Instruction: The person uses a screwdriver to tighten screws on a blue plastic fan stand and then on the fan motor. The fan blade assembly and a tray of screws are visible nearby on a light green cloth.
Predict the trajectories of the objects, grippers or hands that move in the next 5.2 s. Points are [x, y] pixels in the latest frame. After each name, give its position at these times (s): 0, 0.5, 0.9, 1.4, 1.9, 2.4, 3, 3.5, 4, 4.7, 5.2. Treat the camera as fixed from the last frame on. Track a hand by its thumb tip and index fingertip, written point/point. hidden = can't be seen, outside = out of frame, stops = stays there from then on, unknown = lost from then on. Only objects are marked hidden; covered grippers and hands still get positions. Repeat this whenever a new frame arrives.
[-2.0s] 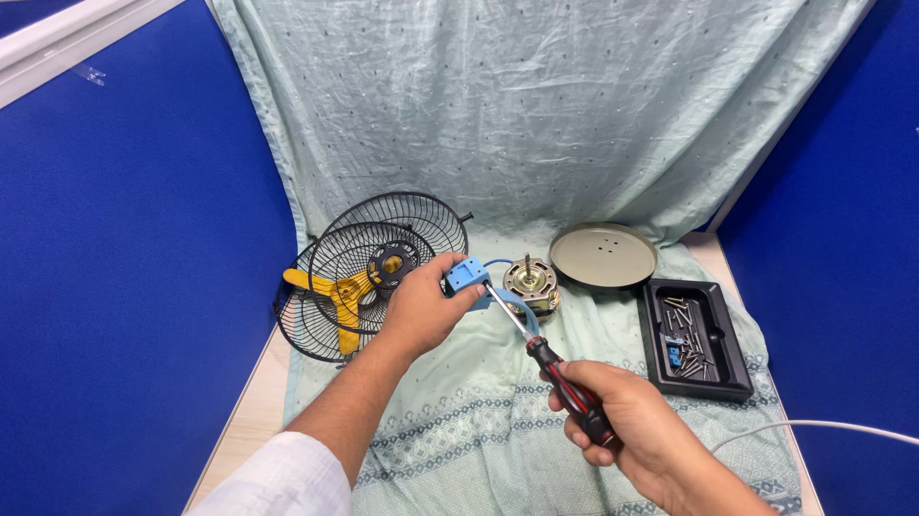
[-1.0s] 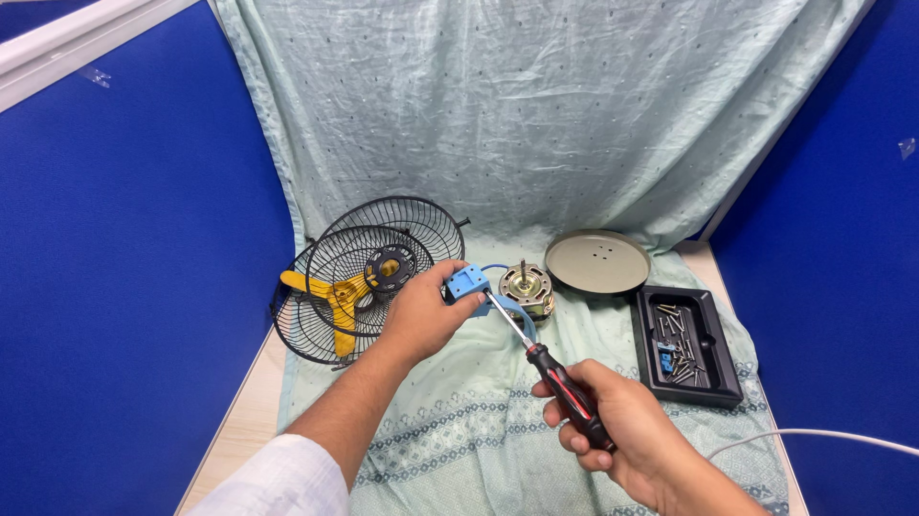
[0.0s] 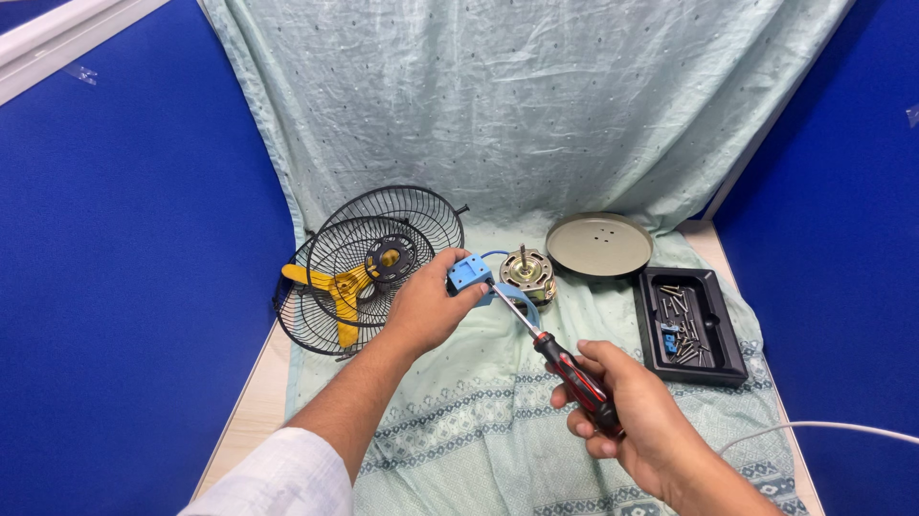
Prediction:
blue plastic fan stand with curved arms: [471, 275] [459, 270] [455, 271] [457, 270] [464, 276] [506, 333] [480, 309] [448, 272] [427, 249] [407, 265] [386, 258]
red and black screwdriver: [557, 358] [558, 351] [535, 338] [530, 332] [566, 362] [547, 345] [592, 337] [676, 301] [491, 339] [498, 346] [483, 331]
left hand: [484, 290]/[470, 263] [468, 273]/[460, 253] [462, 266]/[458, 255] [465, 271]/[460, 256] [480, 295]/[466, 261] [494, 349]/[510, 301] [488, 339]/[478, 295] [445, 297]/[427, 267] [425, 270]/[408, 245] [422, 288]/[412, 264] [391, 257]/[392, 260]
right hand: [581, 343]/[562, 378] [568, 357]/[559, 354] [551, 348]/[539, 340] [537, 362]/[547, 332] [562, 397]/[570, 400] [541, 319]/[510, 314] [565, 350]/[565, 352] [648, 305]/[653, 325] [502, 375]/[489, 351] [501, 369]/[495, 364] [503, 354]/[500, 335]

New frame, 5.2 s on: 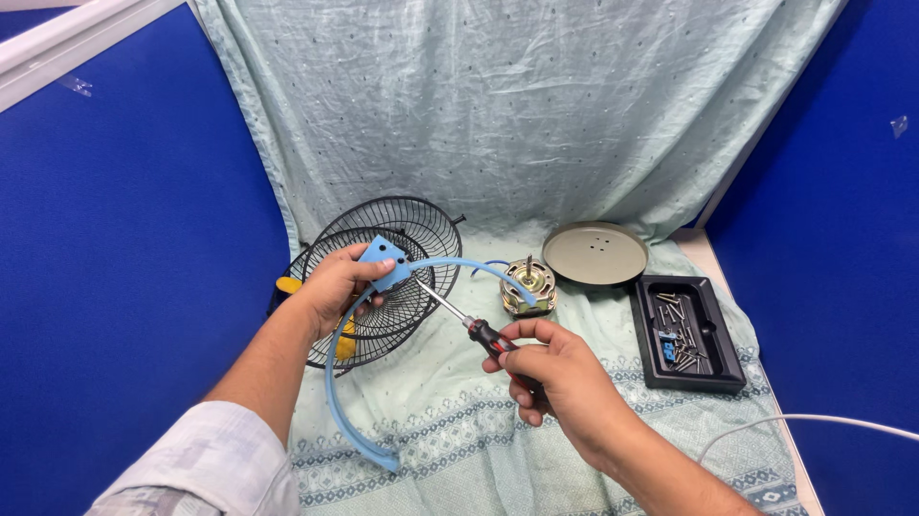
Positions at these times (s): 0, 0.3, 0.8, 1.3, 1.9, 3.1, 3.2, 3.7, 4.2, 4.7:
blue plastic fan stand with curved arms: [386, 265] [388, 258] [405, 247] [404, 251] [410, 259] [414, 250] [414, 253] [418, 265] [433, 281] [441, 280]
red and black screwdriver: [485, 335] [477, 324] [469, 323] [463, 324] [464, 320] [469, 323] [475, 337] [479, 353] [494, 374] [498, 383]
left hand: [392, 264]/[393, 267] [380, 245]/[391, 260] [387, 230]/[396, 256] [390, 236]/[396, 258] [404, 250]/[409, 265] [419, 258]/[414, 251] [422, 266]/[415, 250] [428, 285]/[420, 259] [440, 302]/[434, 277] [447, 301]/[444, 277]
right hand: [505, 357]/[502, 339] [497, 337]/[486, 328] [486, 336]/[474, 326] [479, 334]/[468, 326] [474, 348]/[469, 345] [472, 340]/[469, 305] [497, 333]/[479, 343] [477, 354]/[482, 374] [489, 364]/[495, 394] [504, 363]/[493, 409]

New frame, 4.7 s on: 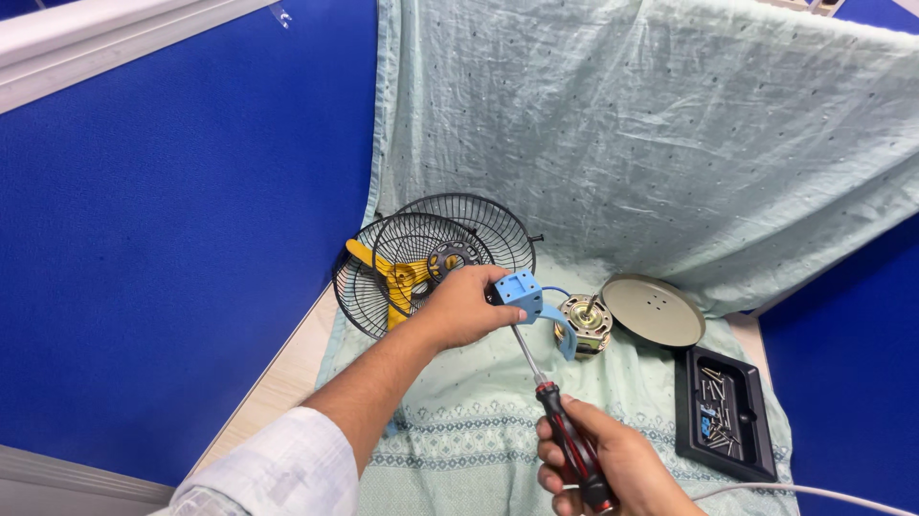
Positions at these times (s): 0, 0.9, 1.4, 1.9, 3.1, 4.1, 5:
blue plastic fan stand with curved arms: [520, 297] [502, 281] stops
red and black screwdriver: [554, 411] [539, 379] [538, 379] [543, 375] [550, 378] [537, 382] [537, 376]
left hand: [522, 319]/[521, 294] [508, 299]/[498, 272] [501, 302]/[497, 273] [495, 298]/[494, 272] [505, 295]/[498, 267] [498, 301]/[494, 271] [496, 297]/[484, 274]
right hand: [565, 394]/[544, 434] [561, 373]/[524, 400] [548, 380]/[534, 393] [560, 379]/[551, 395] [567, 378]/[542, 390] [569, 373]/[527, 399] [559, 385]/[532, 393]

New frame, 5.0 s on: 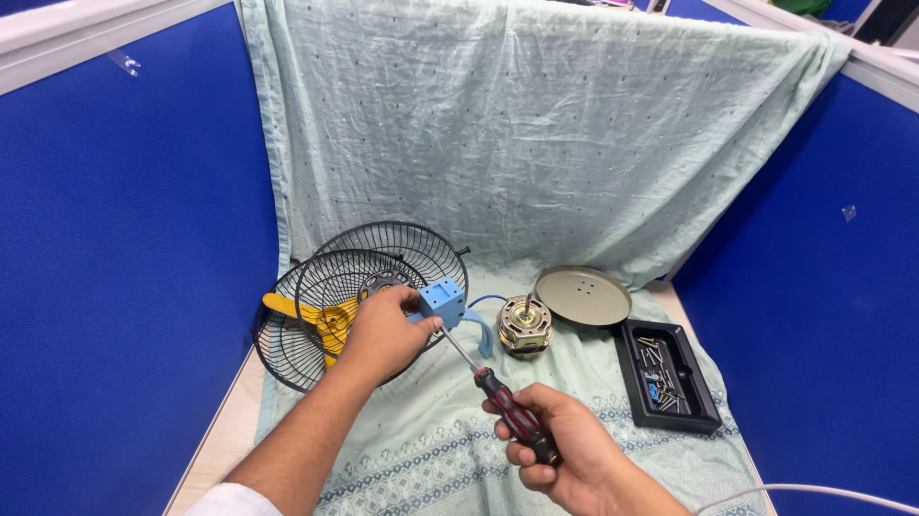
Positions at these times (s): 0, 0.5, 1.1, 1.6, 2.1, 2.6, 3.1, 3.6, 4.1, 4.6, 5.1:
right hand: [518, 395]/[493, 410] [522, 387]/[485, 408] [526, 386]/[490, 414] [512, 387]/[506, 411] [508, 404]/[499, 403] [521, 393]/[506, 412] [528, 385]/[492, 414] [535, 379]/[509, 414] [508, 404]/[501, 393] stops

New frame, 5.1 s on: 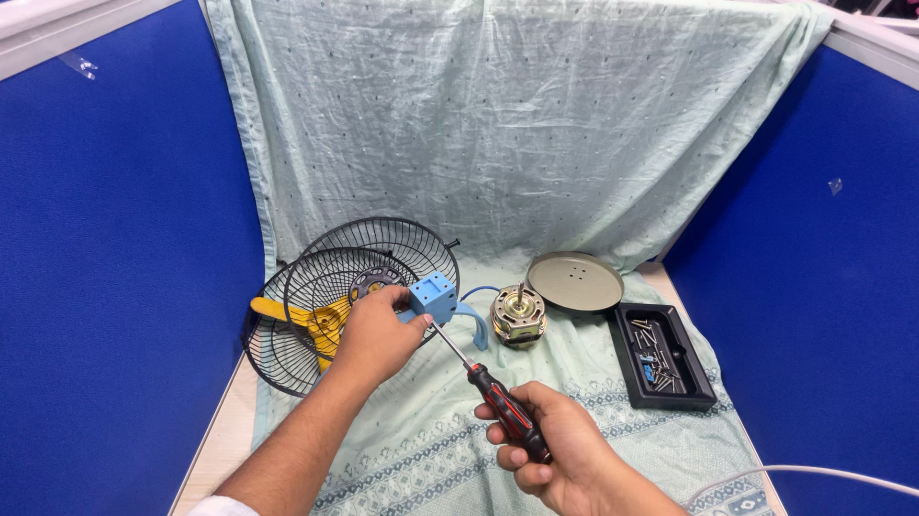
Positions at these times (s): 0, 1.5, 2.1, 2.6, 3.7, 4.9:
right hand: [509, 392]/[483, 414] [511, 392]/[503, 412] [512, 392]/[486, 409] [521, 382]/[486, 414] [498, 399]/[495, 396] [504, 391]/[494, 412]

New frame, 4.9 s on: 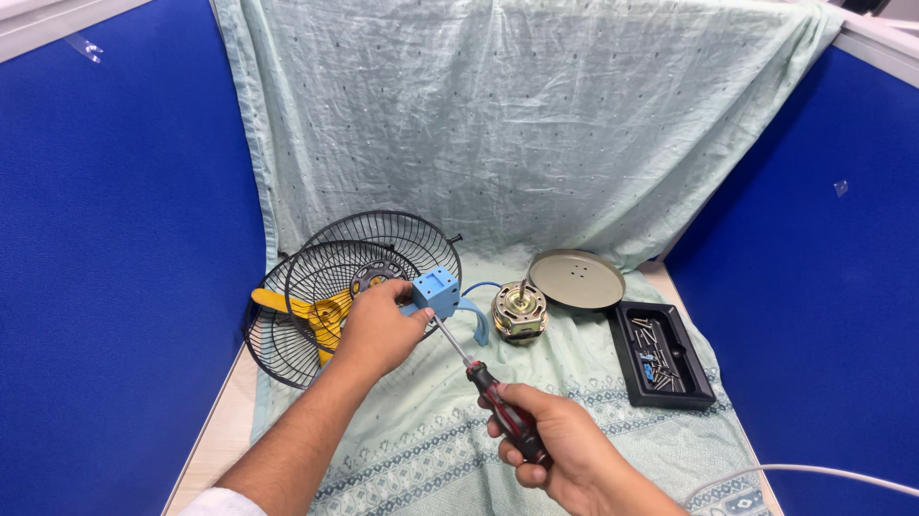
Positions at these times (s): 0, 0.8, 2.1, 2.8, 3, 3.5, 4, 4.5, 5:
red and black screwdriver: [487, 386] [489, 379] [492, 380] [497, 378] [499, 383] [499, 381] [493, 380] [481, 365] [482, 365]
right hand: [505, 387]/[494, 408] [502, 389]/[498, 394] [502, 389]/[495, 398] [506, 385]/[506, 398] [515, 374]/[515, 405] [506, 392]/[504, 382] [503, 384]/[496, 398] [499, 364]/[476, 385] [514, 353]/[474, 384]

